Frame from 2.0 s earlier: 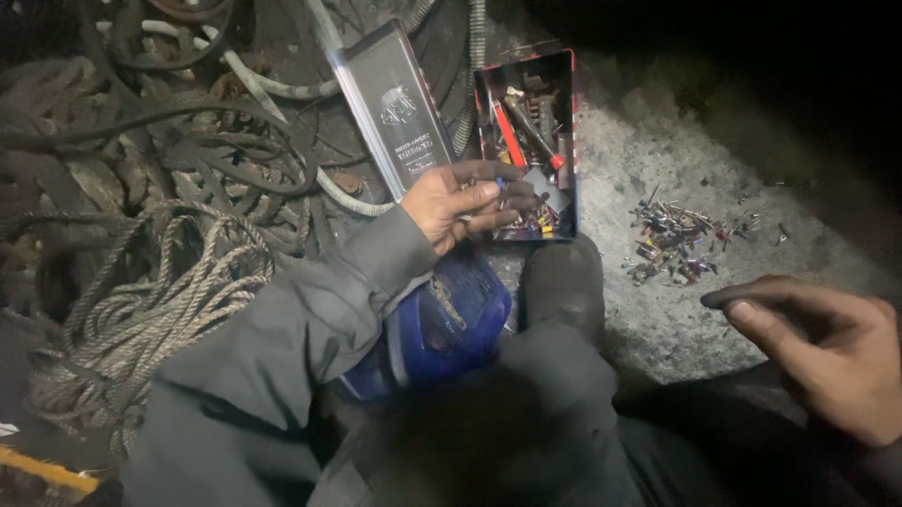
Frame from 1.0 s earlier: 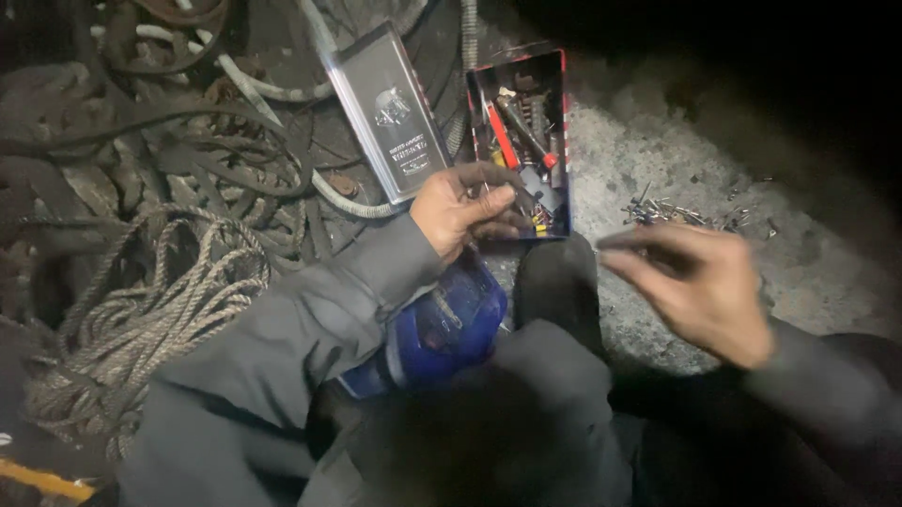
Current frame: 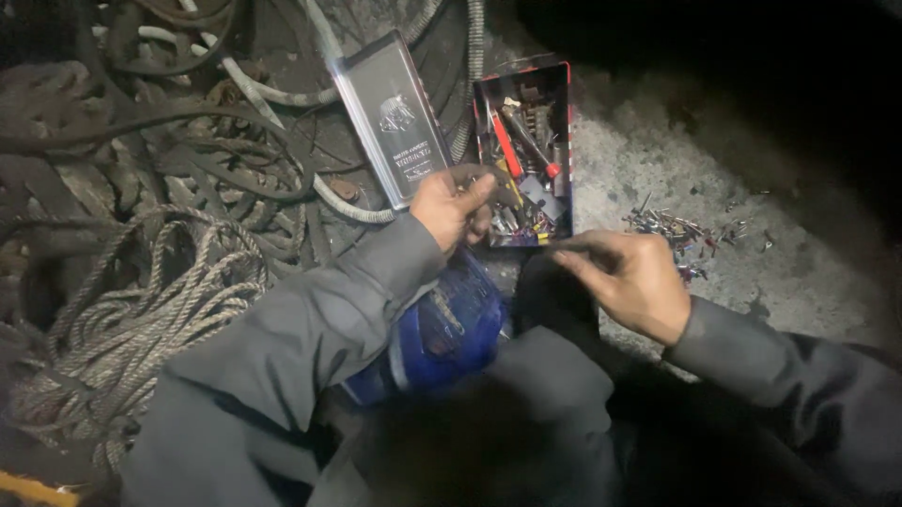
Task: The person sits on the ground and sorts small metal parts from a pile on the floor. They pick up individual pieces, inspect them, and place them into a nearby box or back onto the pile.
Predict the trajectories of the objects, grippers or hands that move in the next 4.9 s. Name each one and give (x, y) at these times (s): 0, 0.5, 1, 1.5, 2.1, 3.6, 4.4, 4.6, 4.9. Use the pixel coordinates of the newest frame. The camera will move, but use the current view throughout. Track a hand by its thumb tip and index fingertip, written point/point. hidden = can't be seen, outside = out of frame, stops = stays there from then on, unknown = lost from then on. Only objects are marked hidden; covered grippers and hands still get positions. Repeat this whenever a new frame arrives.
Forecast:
handful of small metal parts and terminals: (477, 205) (466, 214) (504, 221) (530, 260) (530, 260) (514, 184) (511, 183) (501, 182) hidden
left hand: (490, 177)/(492, 177) (467, 167)/(506, 185) (507, 214)/(546, 189) (533, 237)/(582, 216) (536, 230)/(572, 213) (489, 177)/(516, 151) (493, 177)/(513, 154) (497, 186)/(513, 158) (495, 180)/(498, 161)
right hand: (565, 260)/(562, 251) (611, 277)/(604, 272) (619, 280)/(615, 269) (568, 255)/(566, 231) (593, 240)/(586, 224) (683, 272)/(675, 311) (685, 268)/(677, 304) (675, 262)/(653, 286) (687, 251)/(660, 278)

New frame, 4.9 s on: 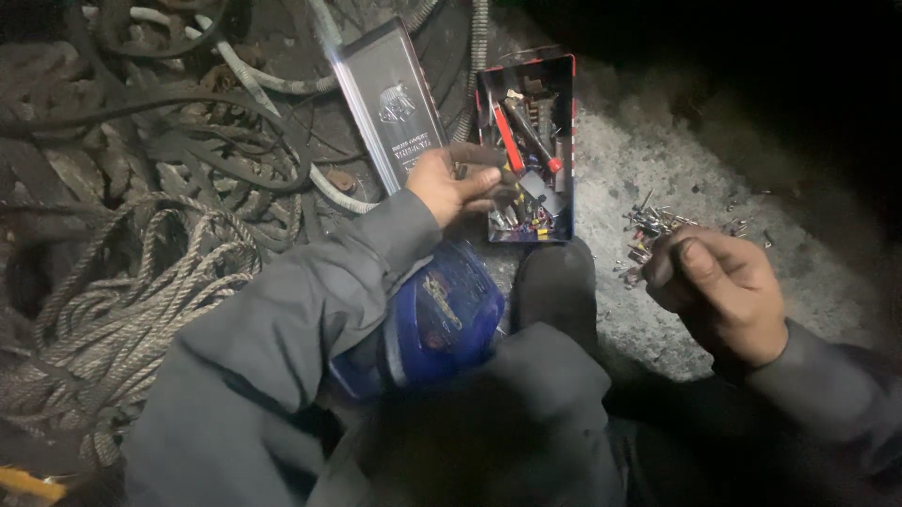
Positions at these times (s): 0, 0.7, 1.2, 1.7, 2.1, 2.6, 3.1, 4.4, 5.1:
handful of small metal parts and terminals: hidden hidden hidden (498, 212) (500, 218) (521, 228) (517, 225) hidden hidden
left hand: (491, 178)/(495, 159) (503, 168)/(510, 171) (564, 212)/(566, 200) (479, 162)/(552, 180) (499, 191)/(553, 180) (521, 193)/(569, 179) (508, 181)/(573, 194) (503, 174)/(518, 154) (793, 372)/(775, 360)
right hand: (685, 250)/(657, 276) (632, 239)/(612, 246) (562, 235)/(565, 221) (675, 241)/(651, 260) (616, 244)/(594, 235) (551, 245)/(539, 234) (635, 229)/(622, 227) (783, 285)/(759, 317) (717, 310)/(682, 309)

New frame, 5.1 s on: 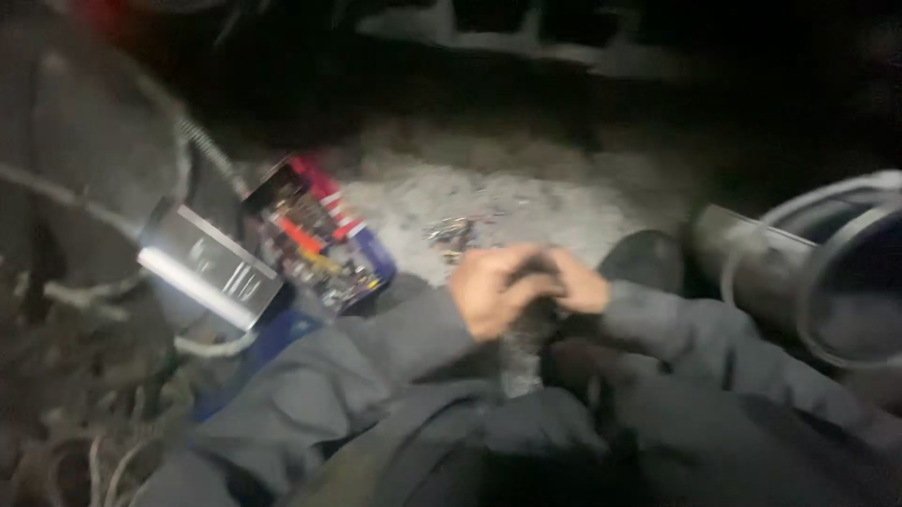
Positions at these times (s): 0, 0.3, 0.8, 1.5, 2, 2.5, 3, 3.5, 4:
left hand: (562, 281)/(555, 278) (743, 313)/(789, 273) (478, 181)/(475, 155) (552, 188)/(554, 172) outside (846, 390)/(851, 385) (536, 184)/(540, 178) (551, 171)/(546, 147) (568, 167)/(562, 151)
right hand: (549, 257)/(535, 268) (554, 257)/(546, 272) (558, 265)/(558, 281) (561, 259)/(555, 261) (555, 250)/(547, 262) (553, 260)/(545, 267) (580, 268)/(557, 267) (642, 220)/(624, 239) (638, 238)/(625, 253)

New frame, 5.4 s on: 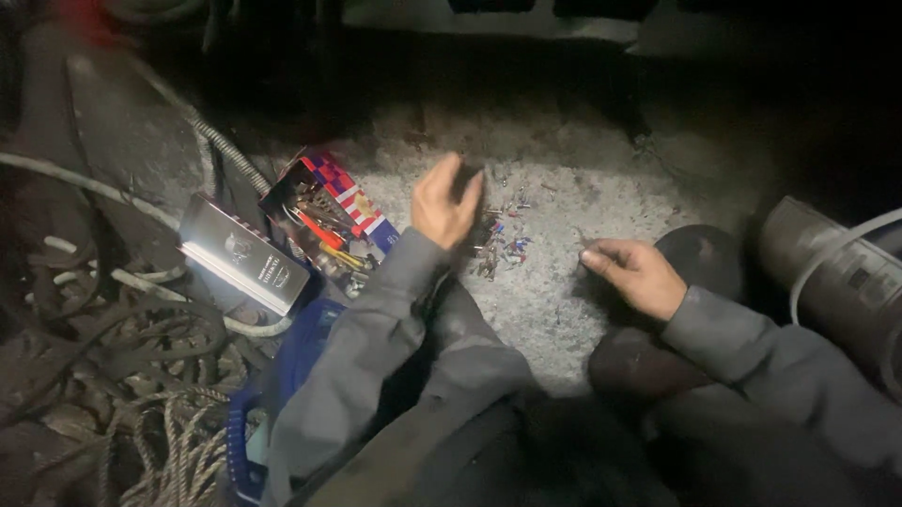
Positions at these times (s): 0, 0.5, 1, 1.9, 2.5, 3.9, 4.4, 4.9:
thin metal pin: hidden hidden hidden hidden hidden (632, 272) outside (546, 171)
left hand: (486, 178)/(476, 165) (498, 202)/(492, 192) (491, 198)/(485, 191) (342, 278)/(329, 275) (333, 299)/(327, 290) (669, 238)/(643, 237) outside (541, 190)/(535, 173)
right hand: (589, 260)/(582, 267) (575, 260)/(570, 267) (574, 260)/(574, 272) (580, 257)/(582, 271) (588, 264)/(590, 258) (616, 235)/(618, 254) (623, 211)/(618, 220) (604, 204)/(592, 206)

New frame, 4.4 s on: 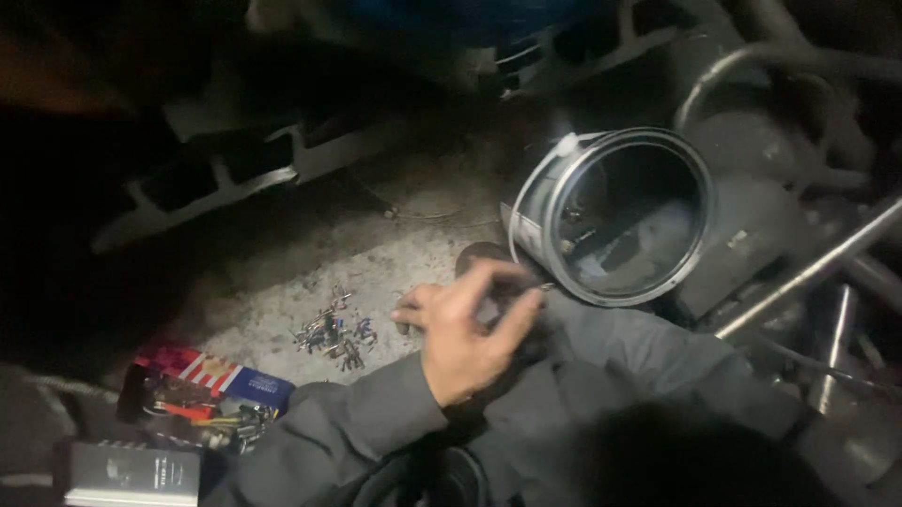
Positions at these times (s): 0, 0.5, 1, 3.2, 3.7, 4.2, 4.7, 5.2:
thin metal pin: (544, 287) (321, 311) hidden hidden hidden hidden hidden hidden
left hand: (541, 300)/(534, 279) (321, 327)/(315, 316) (313, 383)/(296, 373) (377, 323)/(365, 317) (344, 348)/(350, 344) (347, 365)/(350, 363) (349, 370)/(354, 369) (283, 411)/(282, 401)
right hand: (433, 299)/(434, 307) (400, 306)/(401, 309) (402, 317)/(419, 340) unknown

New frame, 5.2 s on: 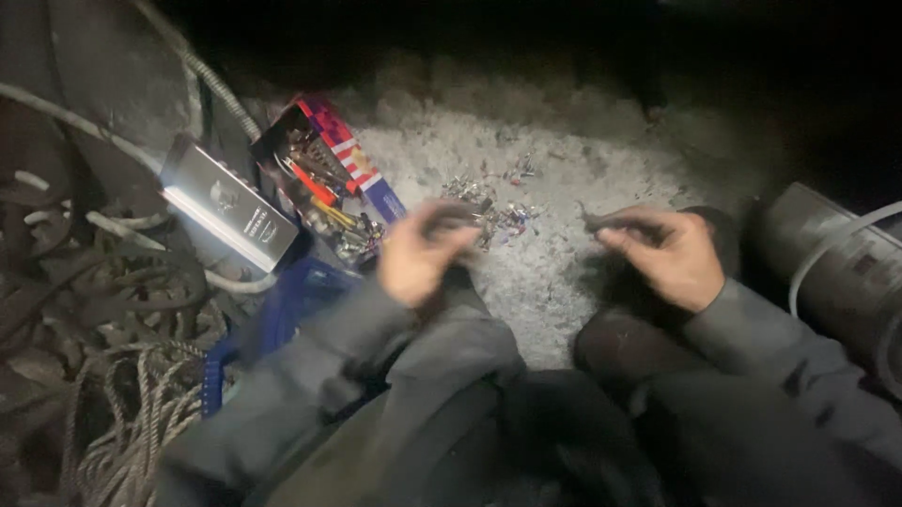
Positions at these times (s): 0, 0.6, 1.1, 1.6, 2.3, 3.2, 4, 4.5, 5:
left hand: (461, 223)/(460, 211) (551, 241)/(551, 232) (589, 227)/(581, 211) (573, 255)/(583, 246) (581, 254)/(583, 250) (563, 244)/(566, 239) (565, 293)/(552, 289) (568, 301)/(557, 295) (607, 252)/(613, 241)
right hand: (597, 244)/(602, 231) (716, 177)/(681, 194) (661, 181)/(648, 217) (725, 165)/(698, 209) (675, 170)/(668, 207) (666, 175)/(662, 204) (676, 174)/(660, 205) (680, 172)/(671, 202) (646, 186)/(624, 214)

